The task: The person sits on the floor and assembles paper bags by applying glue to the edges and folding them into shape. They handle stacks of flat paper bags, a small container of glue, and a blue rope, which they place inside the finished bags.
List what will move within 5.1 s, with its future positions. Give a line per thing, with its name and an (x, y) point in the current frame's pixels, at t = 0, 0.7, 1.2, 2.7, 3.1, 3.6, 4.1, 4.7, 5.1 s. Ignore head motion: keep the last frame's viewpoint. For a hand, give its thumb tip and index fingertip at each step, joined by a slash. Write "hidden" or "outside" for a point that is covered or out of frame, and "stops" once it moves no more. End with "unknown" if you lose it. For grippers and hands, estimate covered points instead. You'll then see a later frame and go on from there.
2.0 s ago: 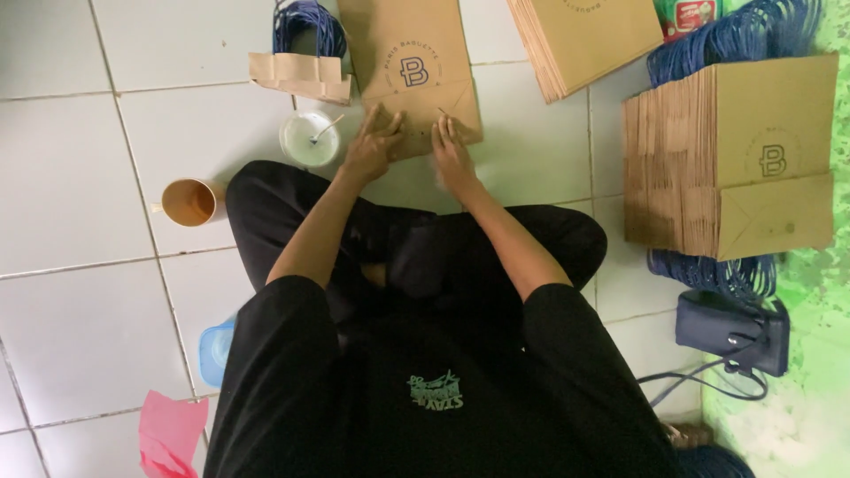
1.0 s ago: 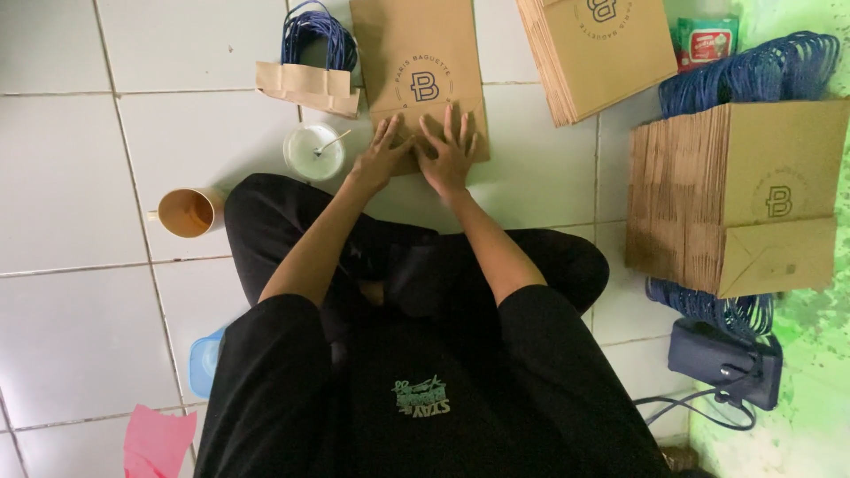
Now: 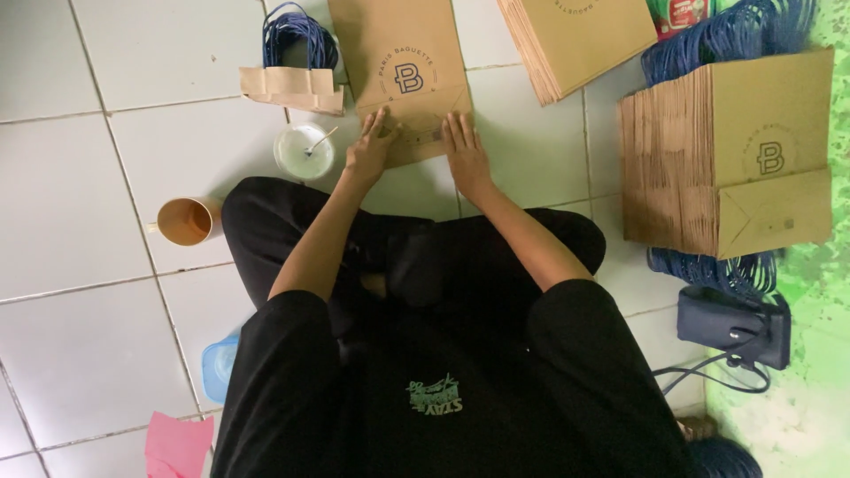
brown paper bag with logo: (405, 72) (406, 80) (406, 74) (406, 72) (417, 84) (443, 98) (558, 36) (534, 94) (524, 113)
left hand: (373, 155)/(402, 127) (376, 163)/(404, 131) (376, 165)/(403, 131) (375, 155)/(396, 126) (394, 160)/(399, 151) (428, 181)/(420, 151) (461, 157)/(457, 147) (452, 149)/(430, 134) (483, 145)/(440, 132)
right hand: (452, 151)/(442, 123) (455, 160)/(448, 138) (425, 161)/(417, 129) (461, 158)/(457, 155) (478, 139)/(491, 129) (475, 120)/(483, 117) (530, 118)/(568, 85) (612, 142)/(623, 125) (590, 154)/(611, 136)

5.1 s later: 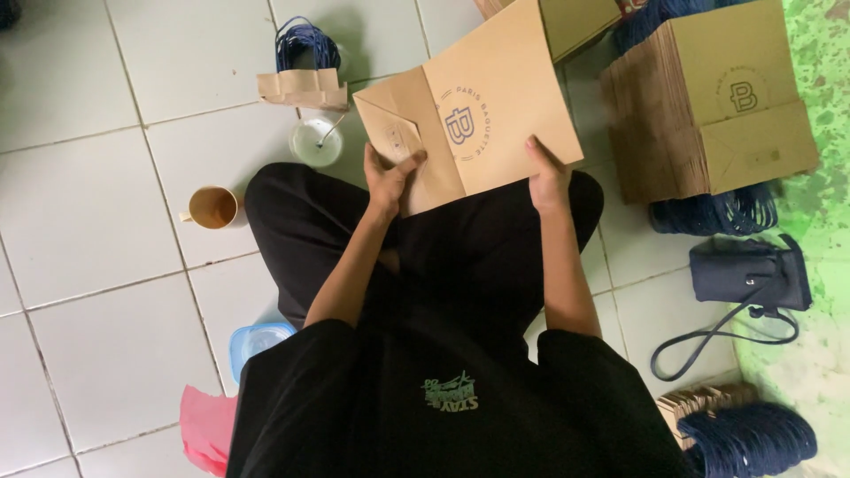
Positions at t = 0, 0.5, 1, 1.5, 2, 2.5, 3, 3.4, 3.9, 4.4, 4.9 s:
brown paper bag with logo: (470, 119) (470, 136) (411, 80) (405, 83) (401, 79) (407, 75) (403, 79) (414, 85) (461, 11) (377, 32) (410, 94)
left hand: (428, 146)/(393, 141) (419, 149)/(396, 150) (442, 185)/(437, 180) (417, 175)/(418, 140) (404, 169)/(409, 143) (403, 168)/(410, 136) (404, 168)/(410, 149) (422, 172)/(416, 160) (435, 165)/(430, 161) (355, 91)/(342, 93) (361, 134)/(325, 100)
right hand: (531, 147)/(548, 129) (531, 155)/(541, 145) (460, 158)/(459, 130) (429, 158)/(413, 132) (437, 148)/(429, 120) (458, 147)/(452, 146) (446, 137)/(472, 120) (454, 121)/(479, 109) (481, 70)/(513, 56) (377, 105)/(389, 82) (484, 87)/(463, 92)

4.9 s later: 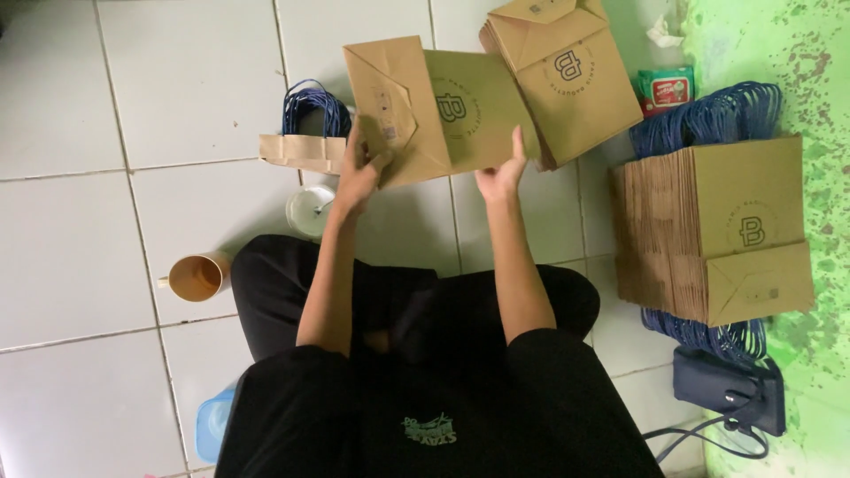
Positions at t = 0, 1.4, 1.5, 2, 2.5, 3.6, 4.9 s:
brown paper bag with logo: (445, 112) (423, 94) (423, 90) (429, 85) (434, 83) (434, 83) (430, 130)
bundle of blue rope handles with paper strips: (311, 131) (311, 131) (311, 131) (311, 131) (311, 131) (310, 96) (307, 161)
left hand: (392, 147)/(358, 105) (408, 172)/(400, 157) (409, 169)/(402, 158) (392, 170)/(407, 160) (410, 178)/(413, 163) (322, 135)/(300, 112) (305, 188)/(300, 173)
right hand: (523, 117)/(499, 118) (461, 170)/(469, 147) (461, 166)/(469, 147) (465, 163)/(473, 145) (423, 137)/(425, 122) (347, 133)/(341, 108) (433, 120)/(445, 94)

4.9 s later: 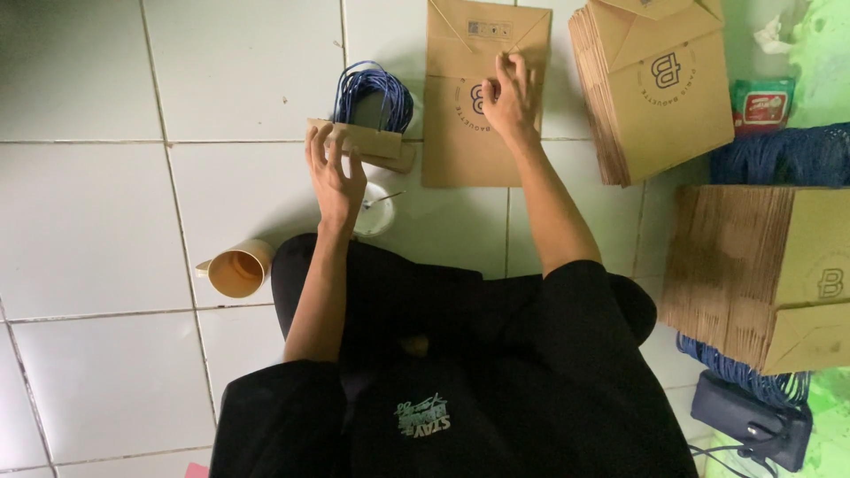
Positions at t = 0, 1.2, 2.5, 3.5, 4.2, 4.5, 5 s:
brown paper bag with logo: (483, 93) (496, 144) (496, 144) (489, 140) (483, 144) stops
bundle of blue rope handles with paper strips: (367, 122) (366, 79) stops
thin glue brush: (384, 198) (386, 151) (544, 101) (536, 92) (484, 104) stops
left hand: (347, 145)/(345, 130) (408, 184)/(374, 120) (439, 138)/(438, 120) (457, 90)/(451, 97) (450, 88)/(448, 82) stops
right hand: (484, 80)/(501, 52) (391, 140)/(383, 132) (568, 94)/(557, 96) (555, 93)/(550, 92) (502, 101)/(501, 99) stops

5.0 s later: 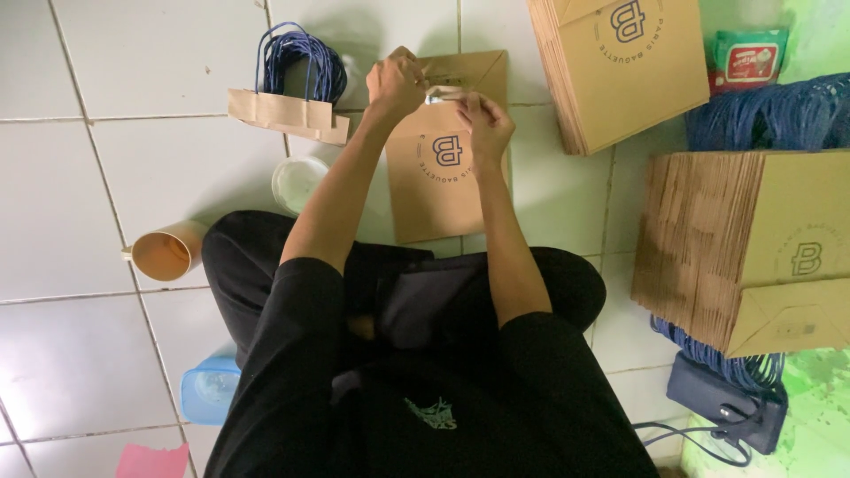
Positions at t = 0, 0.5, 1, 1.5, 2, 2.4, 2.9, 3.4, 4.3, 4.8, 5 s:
brown paper bag with logo: (448, 146) (448, 146) (448, 145) (449, 145) (456, 146) (461, 143) (448, 140) (441, 137) stops
thin glue brush: (449, 100) (464, 100) (477, 100) (487, 99) (353, 162) (332, 155) (305, 145) stops
left hand: (417, 83)/(416, 70) (422, 84)/(415, 70) (421, 83)/(415, 69) (421, 83)/(419, 75) (431, 65)/(424, 85) (433, 79)/(436, 80) (433, 96)/(434, 75) (423, 80)/(424, 73) (411, 83)/(427, 62) (415, 79)/(428, 68) (426, 75)/(426, 66)
right hand: (469, 94)/(468, 92) (480, 97)/(480, 95) (494, 96)/(493, 94) (504, 95)/(502, 95) (377, 144)/(374, 141) (407, 129)/(407, 118) (450, 113)/(428, 82) (474, 121)/(456, 95) (455, 115)/(441, 76) (455, 110)/(434, 84) (472, 110)/(455, 88)

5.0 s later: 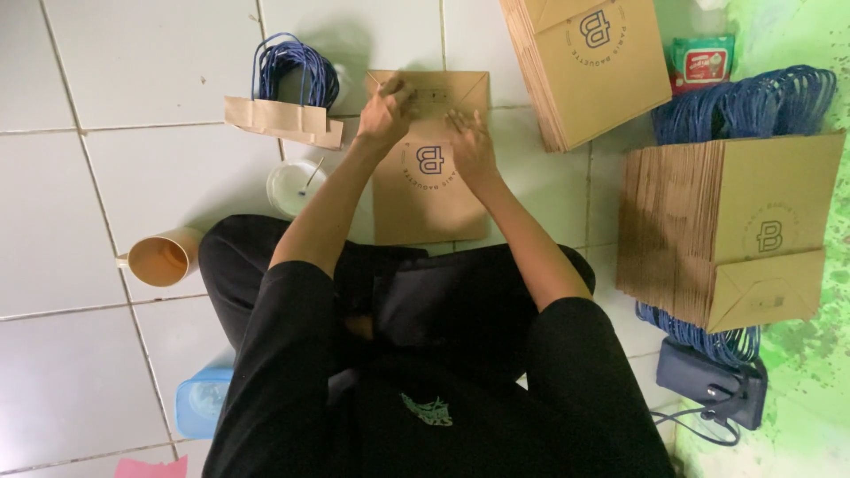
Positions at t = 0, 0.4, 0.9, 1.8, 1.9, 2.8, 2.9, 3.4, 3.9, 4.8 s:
brown paper bag with logo: (429, 157) (428, 157) (425, 147) (427, 121) (435, 112) (419, 38) (418, 40) (433, 54) stops
bundle of blue rope handles with paper strips: (290, 100) (290, 100) (290, 100) (290, 100) (290, 100) (290, 100) (290, 100) (263, 66) (213, 65) (229, 85)
left hand: (414, 105)/(414, 96) (414, 110)/(414, 95) (401, 103)/(416, 85) (414, 110)/(429, 76) (423, 114)/(428, 88) (391, 126)/(402, 109) (383, 129)/(393, 118) (268, 97)/(240, 77) (271, 109)/(251, 79) (282, 117)/(273, 83)
right hand: (458, 136)/(442, 115) (460, 109)/(451, 102) (446, 124)/(435, 107) (445, 144)/(427, 114) (442, 163)/(432, 130) (429, 122)/(443, 91) (429, 128)/(443, 96) (336, 91)/(331, 71) (316, 89)/(315, 63) (318, 108)/(311, 76)

